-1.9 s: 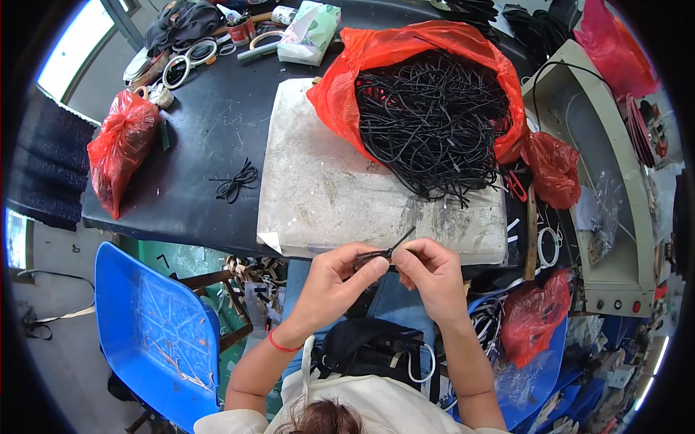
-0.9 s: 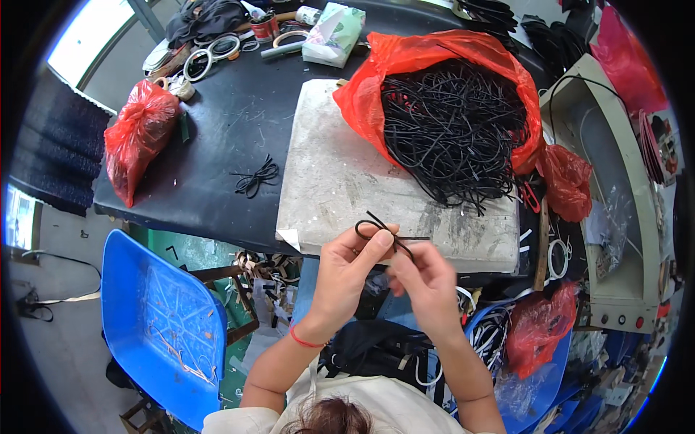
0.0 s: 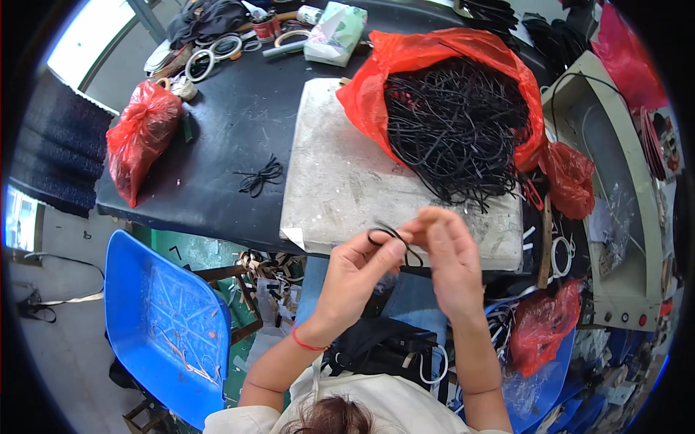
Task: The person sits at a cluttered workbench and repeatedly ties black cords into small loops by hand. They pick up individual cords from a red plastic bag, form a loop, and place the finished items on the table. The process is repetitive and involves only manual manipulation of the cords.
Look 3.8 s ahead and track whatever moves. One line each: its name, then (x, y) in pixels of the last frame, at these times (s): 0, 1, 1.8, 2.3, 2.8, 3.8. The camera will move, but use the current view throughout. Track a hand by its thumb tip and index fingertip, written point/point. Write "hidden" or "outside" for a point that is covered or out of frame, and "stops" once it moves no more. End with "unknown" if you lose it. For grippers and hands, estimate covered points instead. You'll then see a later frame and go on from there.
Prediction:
black cord: (397, 240) (400, 246) (254, 168) stops
black cord: hidden hidden hidden (409, 240) (385, 219) (387, 240)
left hand: (395, 247)/(402, 243) (389, 253)/(390, 247) (250, 170)/(239, 166) (392, 248)/(397, 239) (387, 231)/(398, 229) (380, 245)/(388, 248)
right hand: (434, 223)/(416, 228) (408, 251)/(404, 248) (425, 172)/(419, 157) (431, 243)/(427, 226) (406, 239)/(403, 224) (407, 252)/(401, 238)

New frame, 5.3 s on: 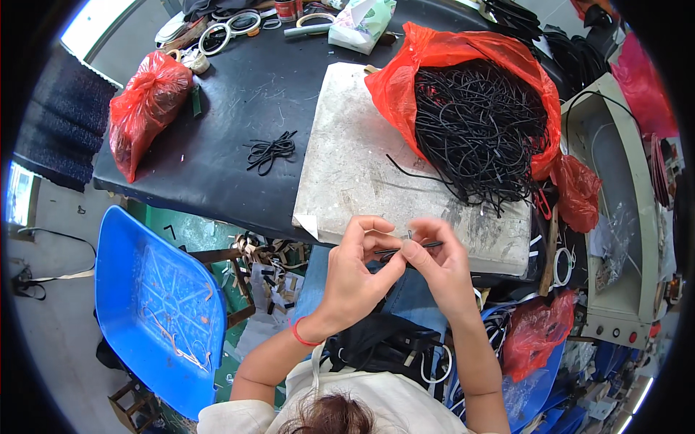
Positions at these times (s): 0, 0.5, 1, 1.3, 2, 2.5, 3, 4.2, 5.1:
black cord: (404, 250) (403, 256) (414, 257) (413, 257) (419, 266) (418, 255) (408, 251) (408, 262) (411, 249)
left hand: (401, 253)/(388, 230) (412, 268)/(408, 254) (409, 270)/(412, 259) (409, 266)/(413, 254) (412, 271)/(416, 265) (412, 261)/(410, 256) (402, 256)/(401, 256) (405, 261)/(412, 264) (406, 258)/(406, 252)
right hand: (410, 242)/(413, 240) (415, 238)/(414, 239) (425, 226)/(421, 234) (423, 238)/(419, 237) (430, 248)/(423, 256) (424, 236)/(428, 260) (417, 265)/(411, 254) (422, 240)/(414, 245) (421, 246)/(417, 245)

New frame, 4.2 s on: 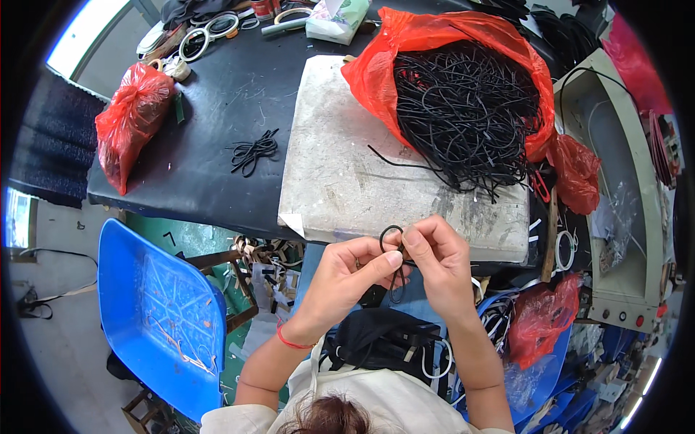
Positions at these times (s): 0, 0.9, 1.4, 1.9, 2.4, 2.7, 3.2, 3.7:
black cord: (397, 256) (401, 243) (395, 239) (400, 250) (399, 252) (406, 257) (400, 254) (408, 250)
left hand: (393, 255)/(402, 257) (395, 252)/(396, 246) (390, 250)/(395, 244) (395, 258)/(394, 248) (391, 261)/(392, 253) (399, 272)/(396, 261) (395, 262)/(397, 248) (397, 259)/(400, 248)
right hand: (410, 233)/(402, 238) (410, 238)/(407, 237) (407, 251)/(406, 249) (407, 244)/(405, 250) (407, 235)/(407, 252) (409, 231)/(416, 253) (412, 244)/(409, 248) (413, 228)/(414, 246)

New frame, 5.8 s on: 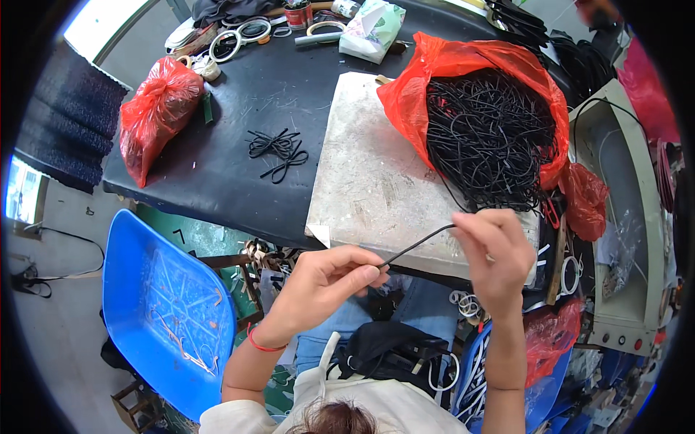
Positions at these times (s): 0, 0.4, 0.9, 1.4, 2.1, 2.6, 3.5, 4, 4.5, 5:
black cord: (416, 245) (381, 227) (391, 240) (392, 256) (404, 251) (406, 252) (420, 275) (425, 279) (429, 280) (415, 274)
left hand: (376, 270)/(382, 260) (382, 237)/(389, 233) (383, 243)/(391, 242) (387, 256)/(388, 256) (392, 257)/(397, 242) (399, 260)/(400, 247) (418, 288)/(415, 271) (420, 288)/(417, 284) (418, 296)/(421, 285) (410, 280)/(413, 275)
right hand: (452, 232)/(452, 213) (405, 248)/(399, 234) (413, 253)/(412, 240) (421, 278)/(416, 266) (411, 273)/(403, 264) (410, 262)/(412, 265) (428, 250)/(427, 254) (430, 252)/(429, 259) (436, 243)/(435, 252) (446, 255)/(422, 267)

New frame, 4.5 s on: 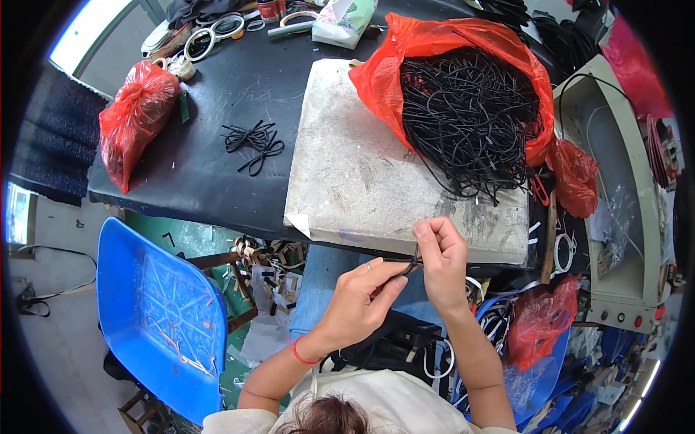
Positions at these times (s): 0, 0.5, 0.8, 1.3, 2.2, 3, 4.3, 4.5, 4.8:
black cord: (414, 263) (399, 258) (398, 263) (399, 263) (396, 244) (394, 252) (404, 269) (401, 267) (396, 268)
left hand: (403, 280)/(405, 269) (394, 264)/(397, 259) (395, 274)/(396, 265) (396, 275)/(397, 267) (389, 248)/(395, 242) (392, 257)/(398, 253) (403, 277)/(402, 271) (399, 274)/(401, 269) (391, 275)/(395, 272)
right hand: (419, 224)/(418, 234) (430, 236)/(406, 250) (408, 268)/(404, 261) (407, 253)/(407, 263) (410, 265)/(400, 254) (421, 232)/(422, 227) (412, 263)/(410, 264) (412, 260)/(408, 266) (410, 255)/(404, 261)

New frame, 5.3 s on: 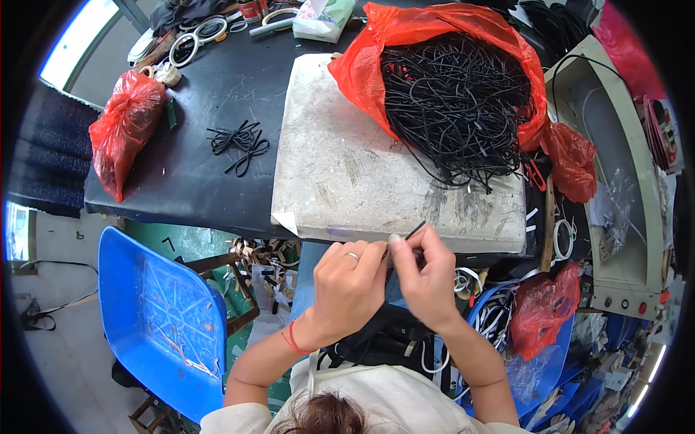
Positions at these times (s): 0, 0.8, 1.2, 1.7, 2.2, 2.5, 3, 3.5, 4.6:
black cord: (400, 245) (393, 245) (398, 255) (393, 245) (395, 246) (390, 219) (390, 207) (387, 205) (311, 173)
left hand: (384, 256)/(383, 250) (386, 251)/(386, 250) (394, 263)/(396, 262) (384, 256)/(385, 254) (391, 255)/(390, 246) (380, 225)/(379, 219) (365, 232)/(376, 212) (385, 249)/(395, 212) (306, 183)/(308, 167)
right hand: (395, 241)/(405, 254) (404, 251)/(398, 246) (408, 239)/(407, 250) (410, 237)/(403, 242) (401, 243)/(401, 242) (416, 218)/(410, 214) (413, 228)/(415, 217) (404, 240)/(406, 229) (435, 215)/(438, 204)

